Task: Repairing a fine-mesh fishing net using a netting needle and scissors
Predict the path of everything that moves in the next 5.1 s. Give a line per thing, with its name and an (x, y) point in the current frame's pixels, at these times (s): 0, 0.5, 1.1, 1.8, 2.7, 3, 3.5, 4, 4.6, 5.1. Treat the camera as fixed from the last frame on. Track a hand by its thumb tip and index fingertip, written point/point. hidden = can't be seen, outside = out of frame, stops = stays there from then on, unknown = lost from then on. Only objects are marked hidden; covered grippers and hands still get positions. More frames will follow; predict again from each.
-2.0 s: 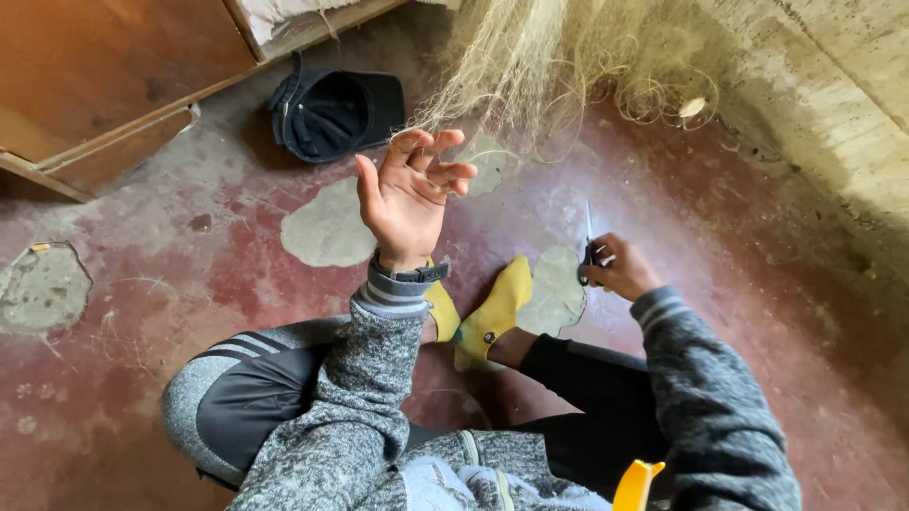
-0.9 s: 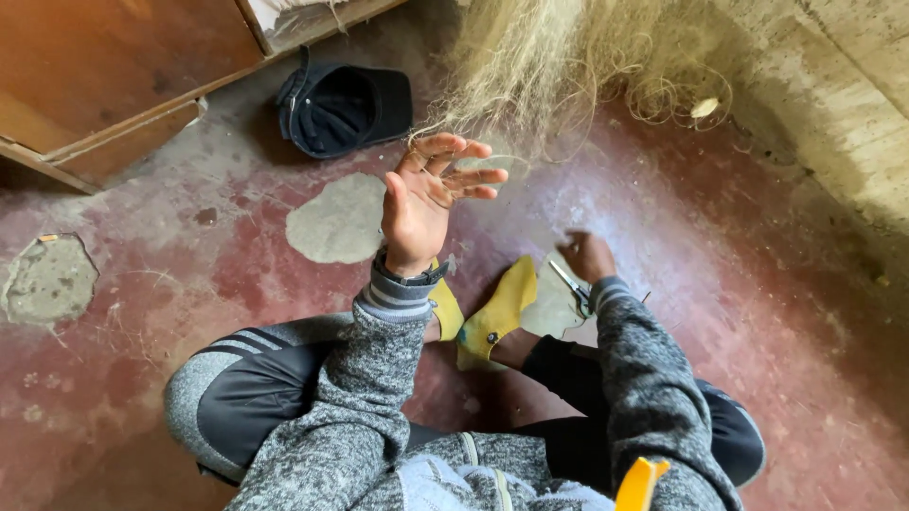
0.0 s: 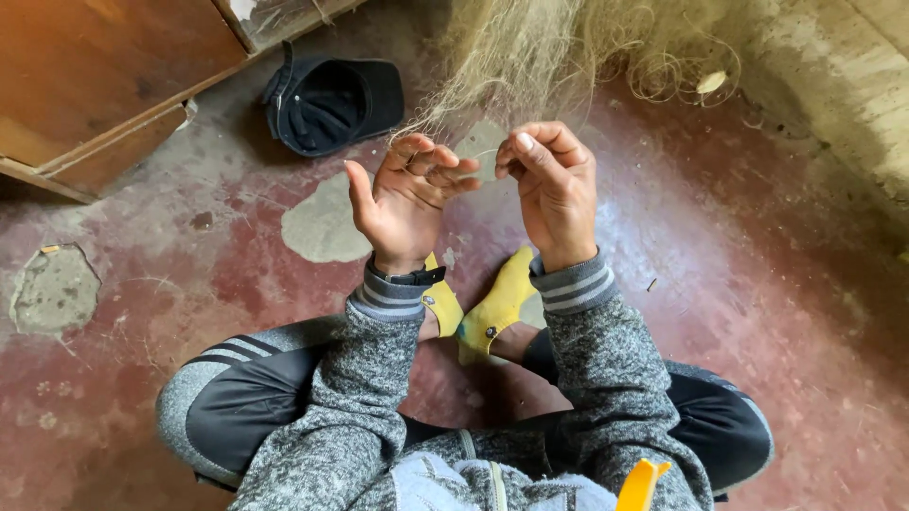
orange netting needle: (641, 487) (641, 487) (641, 487) (641, 487) (612, 478) (635, 160) (506, 202) (603, 153) (571, 81) (526, 132)
pale fine-mesh fishing net: (525, 60) (521, 60) (522, 65) (556, 74) (544, 88) (544, 90) (536, 101) (535, 98) (507, 103) (509, 86)
left hand: (343, 165)/(425, 144) (357, 157)/(429, 150) (420, 153)/(432, 175) (455, 170)/(449, 174) (431, 174)/(444, 185) (442, 179)/(464, 157) (499, 214)/(493, 176) (446, 177)/(463, 192) (471, 211)/(491, 174) (474, 200)/(476, 196)
right hand: (525, 139)/(516, 136) (531, 149)/(526, 147) (540, 144)/(536, 147) (559, 147)/(557, 143) outside (621, 194)/(625, 219) (513, 224)/(518, 215) (602, 183)/(609, 188) (545, 132)/(571, 143) (500, 172)/(512, 178)

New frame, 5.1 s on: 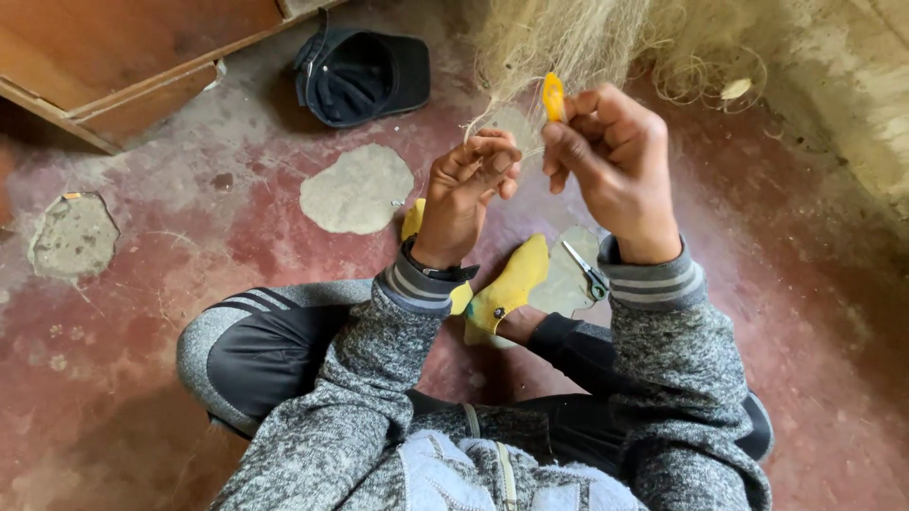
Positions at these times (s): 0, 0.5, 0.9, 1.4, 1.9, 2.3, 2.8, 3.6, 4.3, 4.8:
orange netting needle: (555, 112) (736, 46) (738, 69) (726, 136) (664, 140) (697, 133) (566, 109) (562, 121) (539, 130) (441, 288)
pale fine-mesh fishing net: (558, 45) (569, 63) (568, 62) (578, 55) (583, 55) (583, 57) (581, 49) (581, 46) (582, 43) (592, 57)
left hand: (511, 159)/(514, 155) (488, 150)/(493, 163) (479, 144)/(485, 152) (479, 151)/(489, 155) (472, 153)/(479, 161) (455, 147)/(463, 152) (477, 153)/(481, 163) (486, 162)/(491, 171) (514, 177)/(519, 176) (511, 166)/(515, 174)
right hand: (544, 128)/(555, 134) (739, 11)/(734, 35) (725, 87)/(746, 86) (767, 134)/(727, 132) (704, 136)/(684, 145) (714, 150)/(700, 143) (602, 122)/(566, 102) (579, 123)/(560, 119) (551, 133)/(548, 123) (479, 308)/(445, 291)

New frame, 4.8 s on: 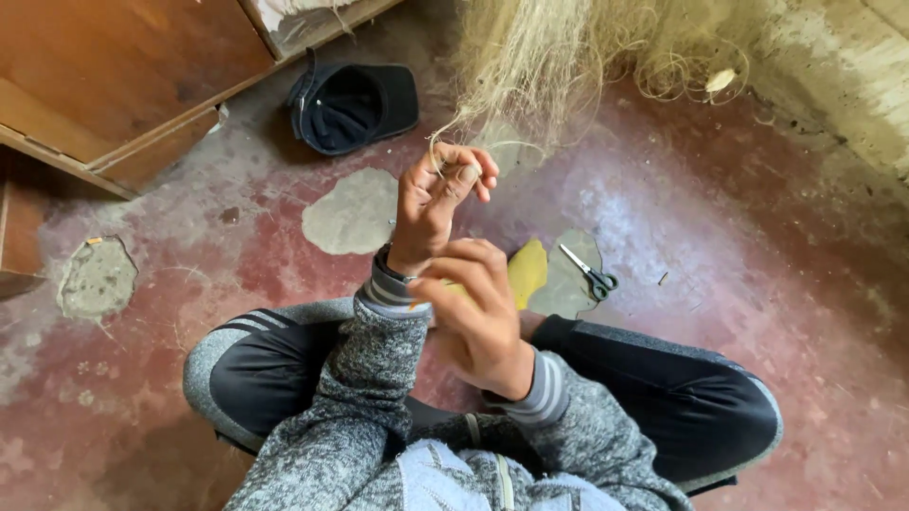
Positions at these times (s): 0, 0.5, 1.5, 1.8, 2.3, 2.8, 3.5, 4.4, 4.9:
orange netting needle: (432, 295) (502, 234) (533, 173) (530, 172) (532, 170) (526, 169) (619, 202) (536, 155) (535, 149)
pale fine-mesh fishing net: (533, 60) (545, 69) (549, 72) (549, 72) (551, 71) (549, 68) (534, 68) (531, 75) (541, 89)
left hand: (472, 168)/(477, 175) (491, 181)/(497, 190) (491, 185)/(496, 188) (490, 187)/(496, 190) (497, 190)/(502, 192) (492, 183)/(496, 187) (466, 159)/(473, 162) (475, 153)/(479, 159) (466, 147)/(468, 146)
right hand: (440, 299)/(409, 287) (498, 231)/(492, 217) (537, 175)/(537, 162) (535, 174)/(534, 161) (539, 171)/(538, 158) (536, 170)/(542, 142) (639, 198)/(639, 181) (483, 159)/(487, 148) (499, 142)/(499, 153)

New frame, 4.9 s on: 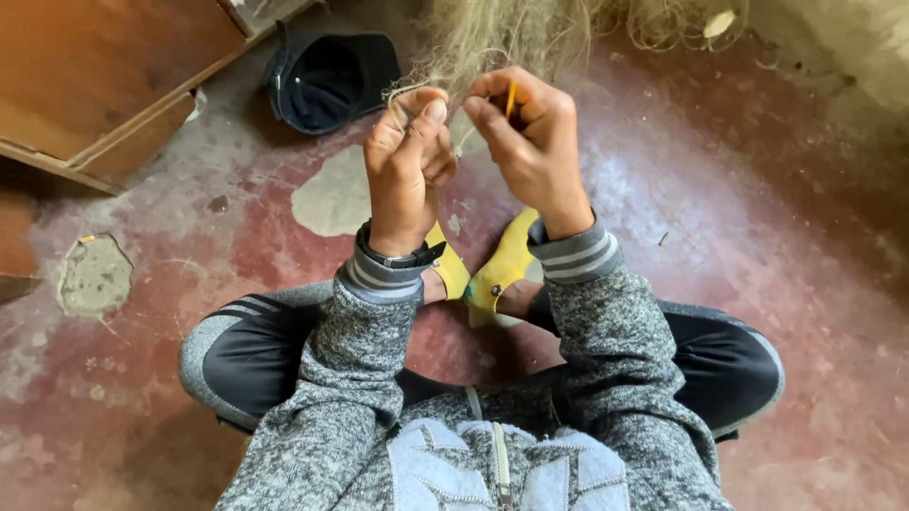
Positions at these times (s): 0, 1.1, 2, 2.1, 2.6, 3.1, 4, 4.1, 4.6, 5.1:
orange netting needle: (510, 102) (509, 106) (520, 82) (527, 78) (541, 58) (515, 32) (583, 80) (588, 94) (409, 216) (535, 161)
pale fine-mesh fishing net: (511, 34) (492, 31) (479, 24) (480, 24) (469, 31) (457, 41) (490, 29) (494, 27) (515, 31) (507, 28)
left hand: (437, 106)/(439, 105) (450, 98)/(453, 106) (429, 91)/(438, 97) (434, 93)/(442, 102) (436, 99)/(444, 110) (436, 97)/(441, 110) (418, 100)/(425, 98) (426, 107)/(434, 110) (428, 117)/(463, 138) (457, 132)/(464, 141)
right hand: (470, 97)/(472, 111) (468, 98)/(474, 106) (487, 84)/(486, 94) (495, 79)/(490, 84) (512, 69)/(509, 64) (510, 6)/(490, 25) (546, 61)/(541, 69) (552, 75)/(546, 80) (385, 229)/(390, 197) (536, 162)/(522, 157)

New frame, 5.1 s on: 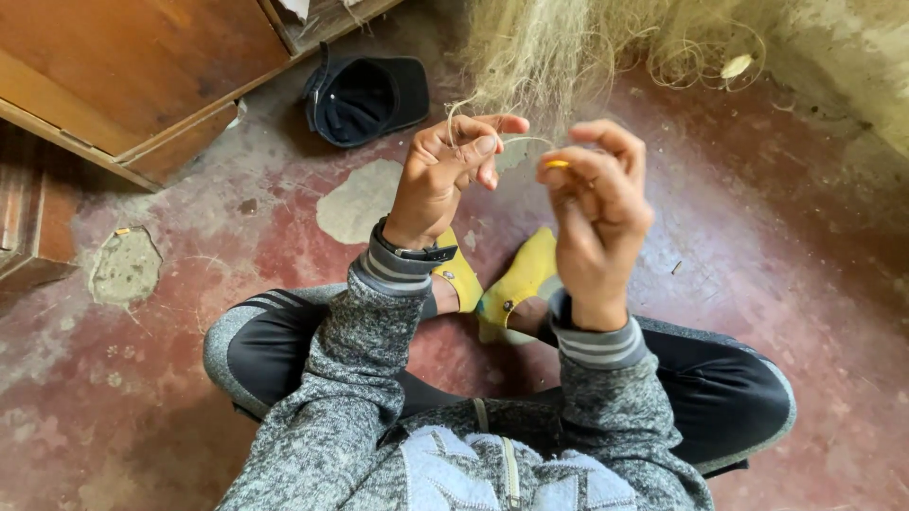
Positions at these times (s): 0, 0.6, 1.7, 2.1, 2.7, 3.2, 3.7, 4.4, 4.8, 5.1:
orange netting needle: (560, 166) (390, 286) (536, 121) (534, 128) (532, 145) (543, 140) (553, 136) (580, 188) (665, 58) outside
pale fine-mesh fishing net: (540, 51) (546, 57) (543, 50) (541, 46) (526, 47) (525, 46) (527, 49) (526, 50) (515, 49) (507, 48)
left hand: (488, 141)/(494, 150) (498, 140)/(507, 148) (491, 142)/(500, 148) (490, 136)/(494, 143) (492, 137)/(497, 144) (464, 133)/(469, 140) (462, 131)/(467, 142) (462, 124)/(468, 125) (457, 132)/(462, 142) (452, 132)/(459, 140)
right hand: (561, 167)/(548, 161) (396, 283)/(385, 285) (551, 118)/(526, 110) (533, 127)/(530, 118) (526, 134)/(528, 133) (566, 113)/(547, 126) (510, 142)/(510, 111) (540, 184)/(531, 183) (642, 44)/(633, 57) outside/(640, 17)

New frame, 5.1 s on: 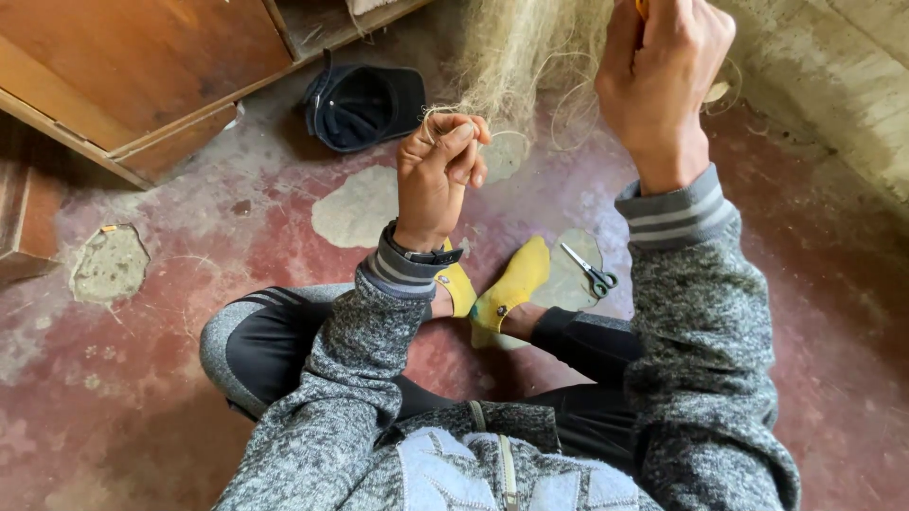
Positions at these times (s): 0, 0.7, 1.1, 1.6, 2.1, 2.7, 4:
orange netting needle: (642, 10) (585, 101) (544, 46) (523, 56) (511, 102) (496, 156) (510, 95)
pale fine-mesh fishing net: (524, 54) (545, 39) (534, 18) (523, 3) outside outside outside
left hand: (468, 130)/(474, 138) (450, 130)/(463, 143) (452, 138)/(468, 139) (449, 140)/(465, 143) (460, 136)/(474, 145) (459, 135)/(470, 144) (472, 126)/(476, 135)
right hand: outside/(648, 31) (577, 88)/(561, 80) (555, 44)/(544, 45) (524, 46)/(516, 52) (529, 69)/(496, 76) (484, 146)/(490, 160) (520, 105)/(514, 88)

